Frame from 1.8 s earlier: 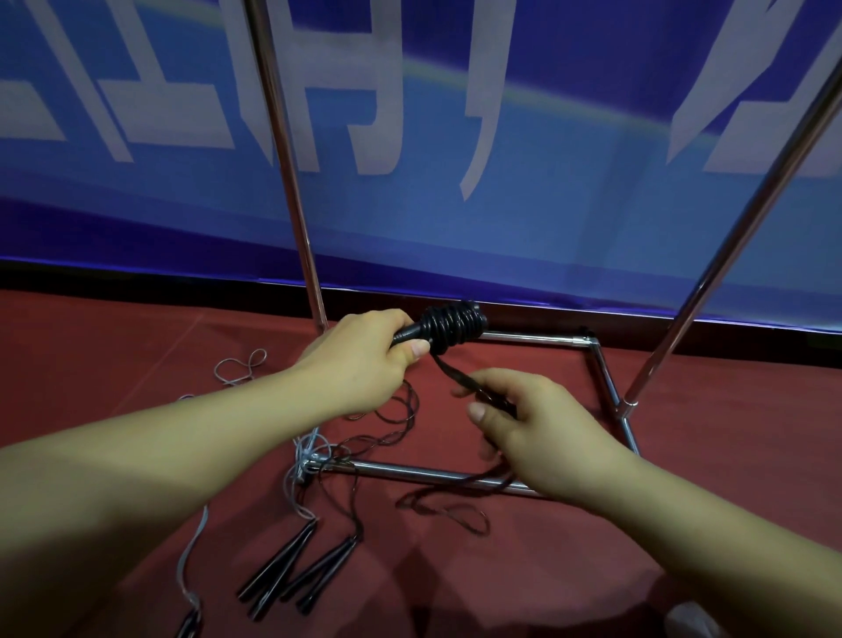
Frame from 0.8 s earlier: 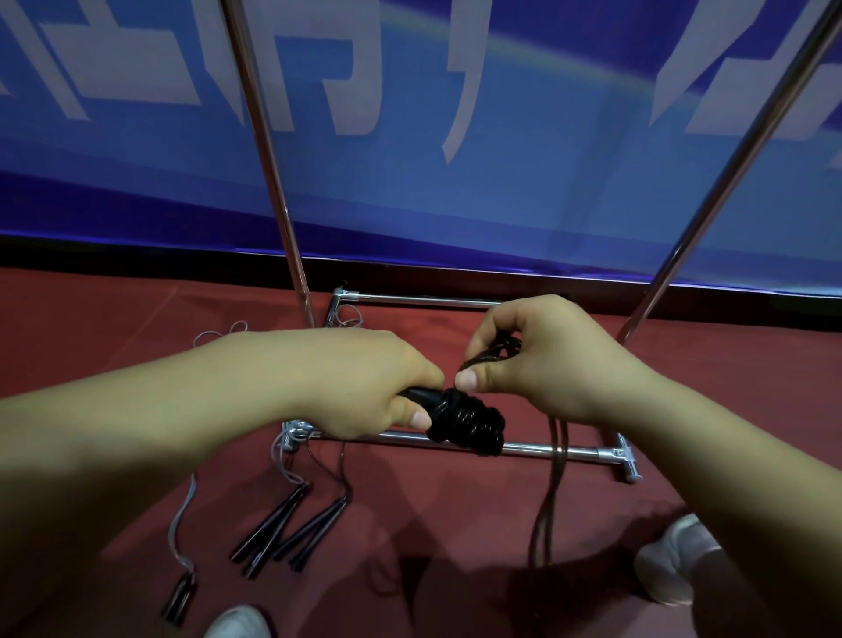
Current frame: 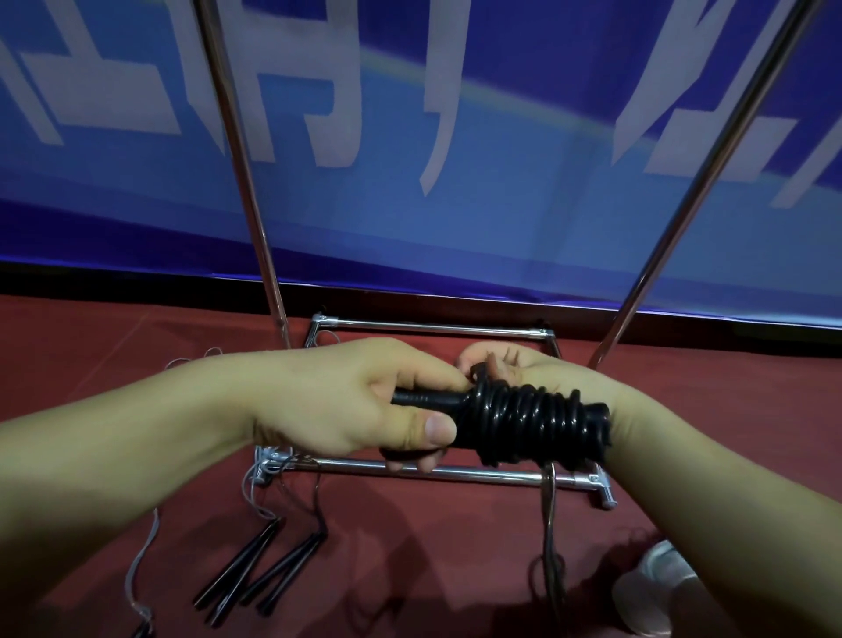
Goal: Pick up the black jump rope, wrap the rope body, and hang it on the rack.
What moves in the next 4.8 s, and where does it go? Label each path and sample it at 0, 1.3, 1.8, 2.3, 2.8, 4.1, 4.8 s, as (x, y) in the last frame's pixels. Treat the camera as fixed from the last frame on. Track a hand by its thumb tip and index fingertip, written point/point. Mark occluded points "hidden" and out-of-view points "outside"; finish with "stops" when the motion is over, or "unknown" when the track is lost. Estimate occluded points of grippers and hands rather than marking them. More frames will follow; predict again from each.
black jump rope: (513, 424) (408, 275) (398, 273) (407, 284) (428, 324) (513, 433) (444, 292)
left hand: (450, 431)/(454, 443) (385, 288)/(393, 307) (375, 285)/(377, 311) (387, 298)/(383, 318) (409, 337)/(395, 345) (457, 432)/(466, 436) (415, 307)/(407, 321)
right hand: (460, 384)/(450, 390) (446, 349)/(446, 370) (451, 359)/(459, 388) (451, 368)/(452, 403) (447, 343)/(443, 360) (472, 372)/(482, 373) (451, 398)/(474, 422)

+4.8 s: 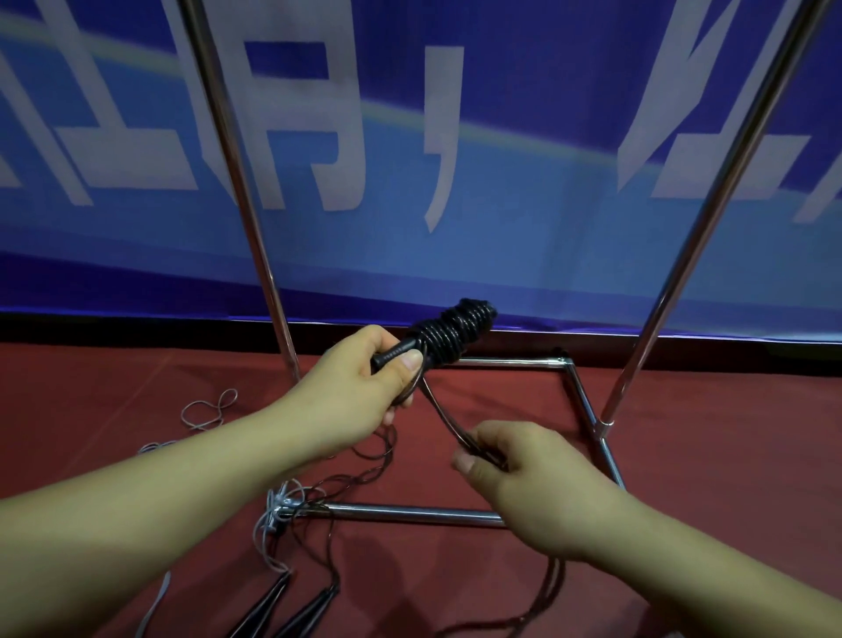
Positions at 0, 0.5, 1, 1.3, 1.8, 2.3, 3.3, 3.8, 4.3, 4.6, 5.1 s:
black jump rope: (443, 337) (428, 361) (517, 499) (488, 440) (430, 419) (334, 292) (363, 426) (401, 449) (406, 329) (359, 330) (342, 367)
left hand: (414, 353)/(407, 368) (404, 369)/(390, 376) (468, 484)/(468, 472) (423, 422)/(431, 438) (344, 385)/(354, 408) (295, 299)/(310, 322) (334, 388)/(325, 405) (363, 411)/(359, 420) (328, 321)/(339, 345) (303, 319)/(316, 343) (324, 342)/(310, 358)
right hand: (456, 450)/(480, 476) (468, 348)/(479, 372) (481, 343)/(494, 359) (455, 332)/(489, 341) (381, 370)/(403, 389) (301, 401)/(305, 403) (357, 366)/(363, 368) (377, 379)/(392, 392) (379, 364)/(380, 396) (325, 401)/(327, 413) (321, 419)/(340, 442)

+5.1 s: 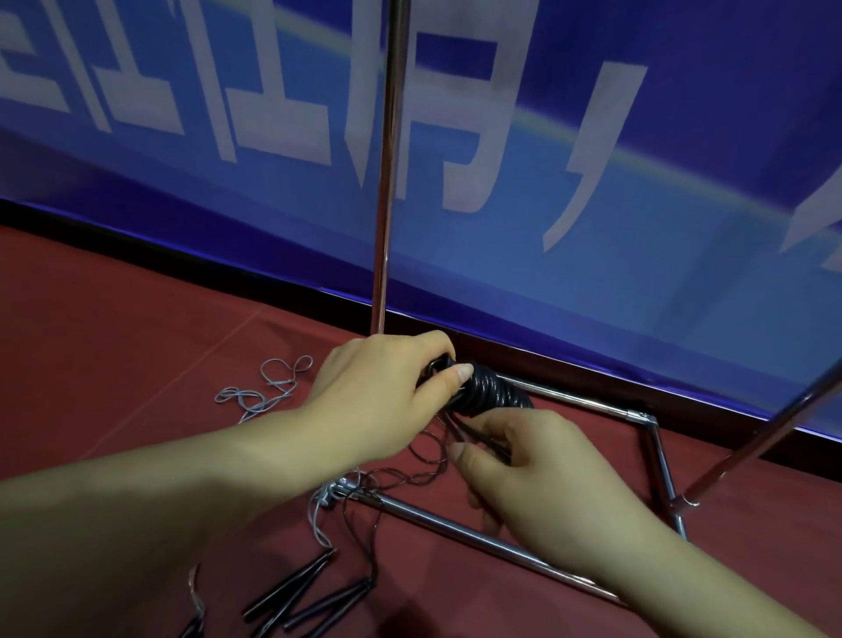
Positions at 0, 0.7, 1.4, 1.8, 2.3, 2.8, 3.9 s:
black jump rope: (484, 392) (488, 469) (534, 498) (550, 507) (536, 507) (538, 398) (462, 417)
left hand: (470, 361)/(446, 370) (476, 419)/(467, 422) (502, 441)/(496, 455) (523, 449)/(498, 468) (515, 433)/(516, 435) (535, 351)/(565, 374) (509, 312)/(546, 380)
right hand: (456, 441)/(471, 470) (499, 415)/(490, 430) (523, 391)/(536, 410) (529, 389)/(538, 411) (511, 388)/(512, 429) (585, 312)/(582, 339) (541, 314)/(521, 346)

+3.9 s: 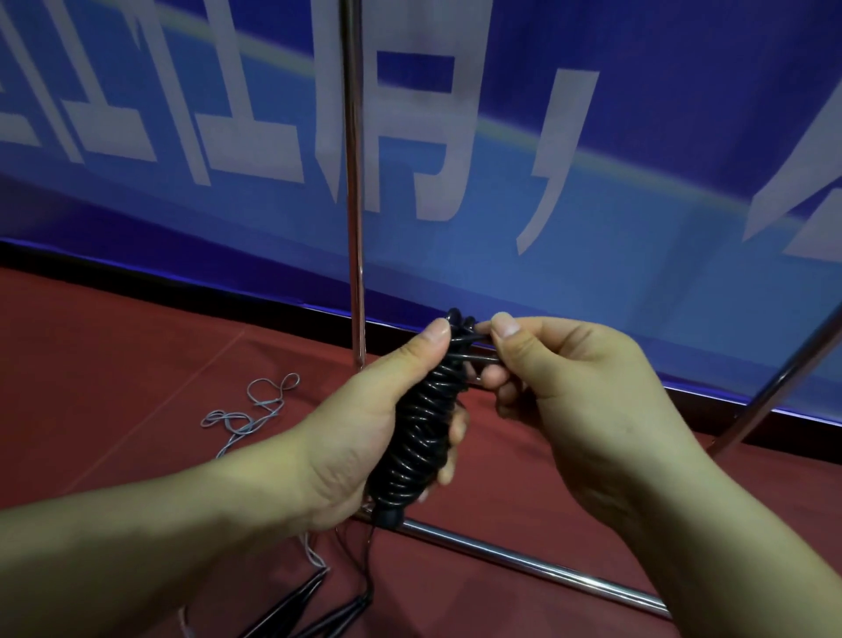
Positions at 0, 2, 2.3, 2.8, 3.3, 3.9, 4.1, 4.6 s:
black jump rope: (421, 424) (441, 434) (446, 448) (444, 448) (439, 458) (448, 401) (449, 397) (450, 415)
right hand: (494, 317)/(475, 350) (502, 366)/(500, 366) (502, 371)/(496, 377) (492, 374)/(479, 389) (488, 377)/(486, 393) (509, 356)/(478, 364) (507, 356)/(478, 362) (487, 395)/(505, 405)

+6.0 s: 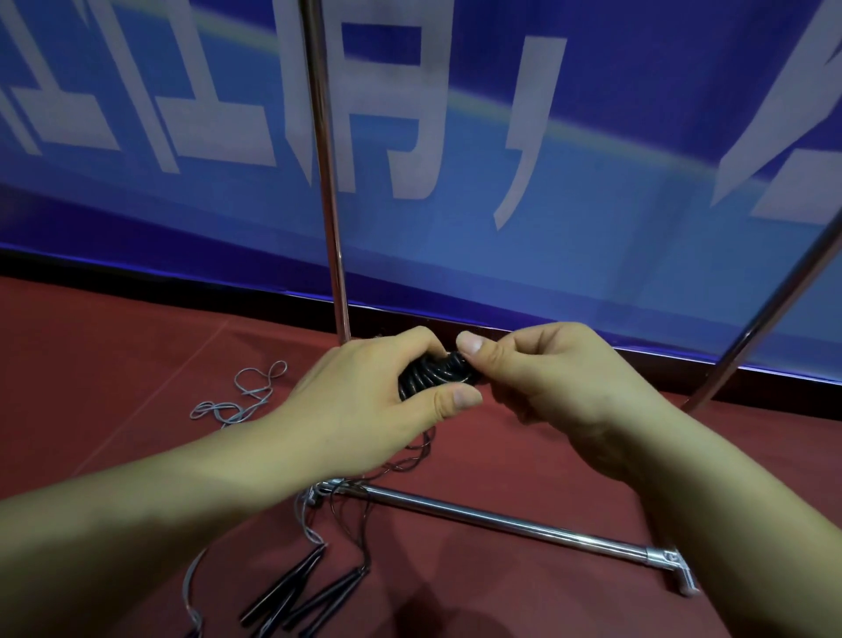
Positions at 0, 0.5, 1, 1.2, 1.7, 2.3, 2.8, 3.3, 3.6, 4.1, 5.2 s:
black jump rope: (424, 379) (438, 364) (472, 301) (488, 311) (651, 74) outside outside outside outside stops
left hand: (475, 386)/(447, 365) (491, 379)/(459, 358) (542, 277)/(508, 312) (542, 234)/(544, 251) outside outside outside outside outside (358, 472)/(359, 506) (350, 614)/(328, 595)
right hand: (455, 338)/(486, 391) (525, 300)/(529, 335) (600, 250)/(567, 267) (635, 235)/(598, 255) outside outside outside outside outside (436, 487)/(447, 513) (379, 625)/outside

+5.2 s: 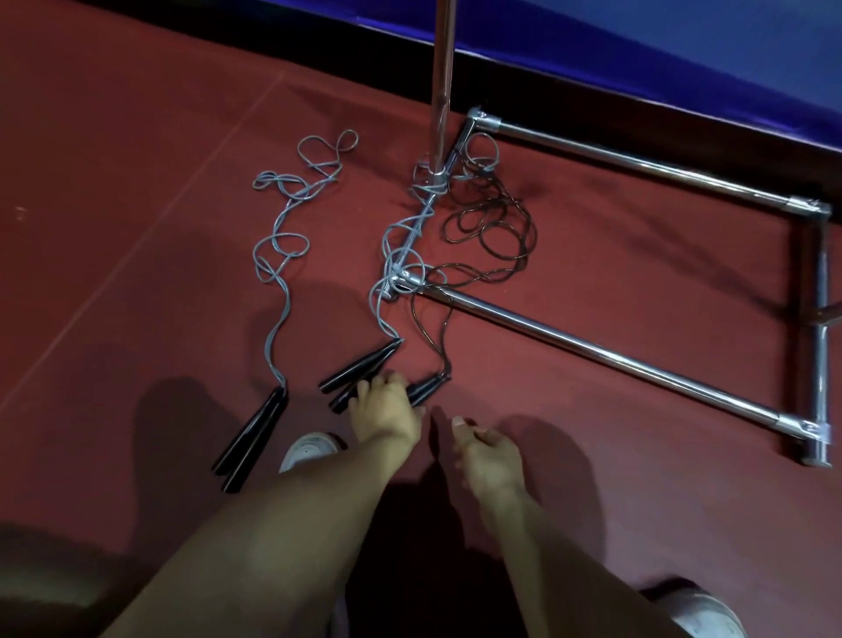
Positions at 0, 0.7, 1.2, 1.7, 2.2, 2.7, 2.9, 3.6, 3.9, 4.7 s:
black jump rope: (418, 392) (653, 372) hidden hidden hidden hidden hidden hidden hidden hidden
left hand: (423, 404)/(402, 383) (539, 337)/(536, 342) (725, 215)/(731, 204) (685, 173)/(690, 147) outside outside outside outside outside (647, 73)/(625, 102)
right hand: (453, 420)/(452, 446) (602, 318)/(603, 305) outside/(794, 162) outside outside (750, 29)/(623, 107) (733, 32)/(599, 109) (670, 54)/(587, 248) (642, 224)/(717, 261) outside

